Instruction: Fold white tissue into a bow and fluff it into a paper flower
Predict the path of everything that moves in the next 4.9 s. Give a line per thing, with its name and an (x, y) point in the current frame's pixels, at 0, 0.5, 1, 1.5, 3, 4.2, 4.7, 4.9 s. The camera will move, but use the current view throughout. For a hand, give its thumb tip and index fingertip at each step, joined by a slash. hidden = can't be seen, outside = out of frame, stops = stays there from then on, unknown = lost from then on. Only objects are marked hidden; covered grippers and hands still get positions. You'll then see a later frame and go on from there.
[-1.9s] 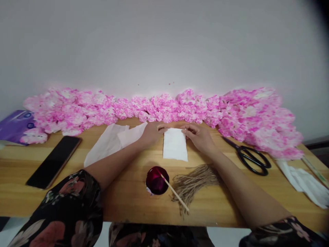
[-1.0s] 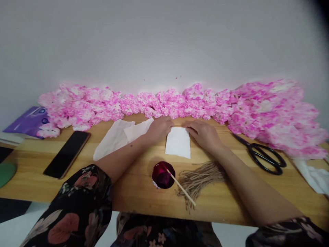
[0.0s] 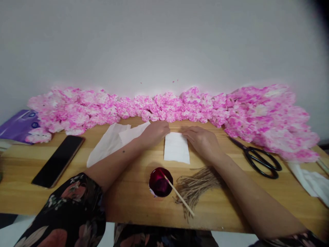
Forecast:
left hand: (170, 132)/(166, 136) (168, 132)/(165, 137) (167, 132)/(171, 133) (168, 131)/(172, 133) (172, 135)/(172, 134) (171, 136)/(169, 138) (169, 133)/(173, 135) (167, 133)/(173, 137)

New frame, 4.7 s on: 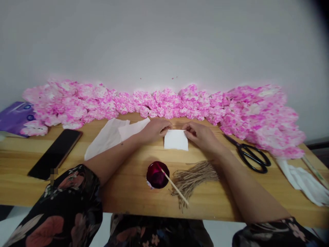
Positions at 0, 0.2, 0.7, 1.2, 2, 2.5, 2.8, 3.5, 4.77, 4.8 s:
left hand: (167, 129)/(171, 131) (165, 129)/(171, 133) (170, 132)/(174, 129) (172, 132)/(172, 133) (167, 131)/(170, 129) (168, 131)/(170, 131) (168, 131)/(169, 133) (172, 133)/(171, 134) (166, 132)/(165, 135) (166, 132)/(165, 135)
right hand: (186, 132)/(183, 131) (186, 132)/(182, 132) (184, 133)/(182, 130) (187, 130)/(183, 125) (182, 132)/(177, 130) (182, 133)/(178, 130) (182, 133)/(178, 131) (181, 132)/(175, 129) (183, 134)/(179, 130) (183, 134)/(179, 130)

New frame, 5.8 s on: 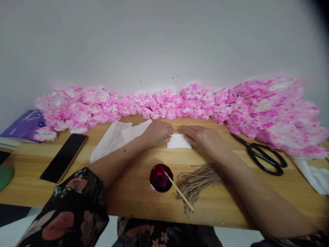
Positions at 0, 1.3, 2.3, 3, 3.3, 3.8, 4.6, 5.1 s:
white tissue sheet: (178, 141) (178, 138) (177, 140) (182, 132) (181, 134) (180, 138) (176, 138) (175, 138)
left hand: (169, 134)/(169, 135) (178, 136)/(178, 128) (175, 136)/(176, 136) (171, 130)/(177, 125) (169, 127)/(172, 125) (180, 135)/(181, 133) (171, 133)/(172, 133) (167, 131)/(169, 134)
right hand: (187, 134)/(184, 133) (185, 134)/(179, 131) (181, 136)/(176, 133) (188, 130)/(184, 130) (187, 130)/(183, 130) (184, 134)/(180, 134) stops

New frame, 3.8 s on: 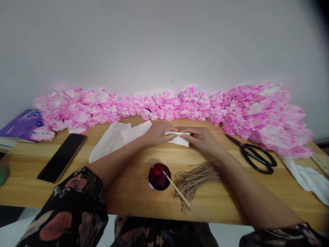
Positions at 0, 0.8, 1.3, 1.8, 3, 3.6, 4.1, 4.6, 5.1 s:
left hand: (179, 135)/(179, 134) (170, 134)/(171, 134) (166, 132)/(168, 135) (166, 134)/(166, 136) (166, 135)/(168, 135) (165, 136)/(170, 137) (172, 141)/(174, 130) (168, 136)/(168, 136) (169, 137)/(170, 136)

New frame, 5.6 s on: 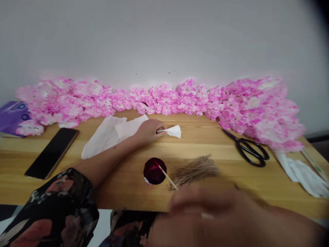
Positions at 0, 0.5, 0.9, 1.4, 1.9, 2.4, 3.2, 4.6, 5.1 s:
right hand: outside (185, 145)/(173, 128) (173, 135)/(167, 125) (175, 133)/(170, 131) (177, 132)/(172, 131) (179, 135)/(176, 134) (179, 138)/(175, 137) (192, 156)/(175, 138) unknown

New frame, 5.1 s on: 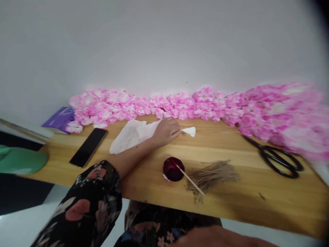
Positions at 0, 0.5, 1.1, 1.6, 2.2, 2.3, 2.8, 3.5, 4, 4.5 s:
white tissue sheet: (187, 131) (184, 135) (185, 135) (184, 135) (184, 135) (184, 135) (181, 124) (178, 122) (182, 125) (183, 125)
single strand of brown twine: hidden hidden hidden (215, 162) (217, 152) (216, 151) (198, 143) (174, 128) (178, 129) (178, 129)
left hand: (179, 131)/(179, 132) (181, 134)/(181, 135) (181, 134)/(180, 134) (181, 135)/(181, 135) (181, 134)/(181, 135) (180, 134)/(180, 135) (175, 127)/(175, 127) (173, 126)/(174, 124) (175, 128)/(176, 126) (176, 130)/(178, 127)

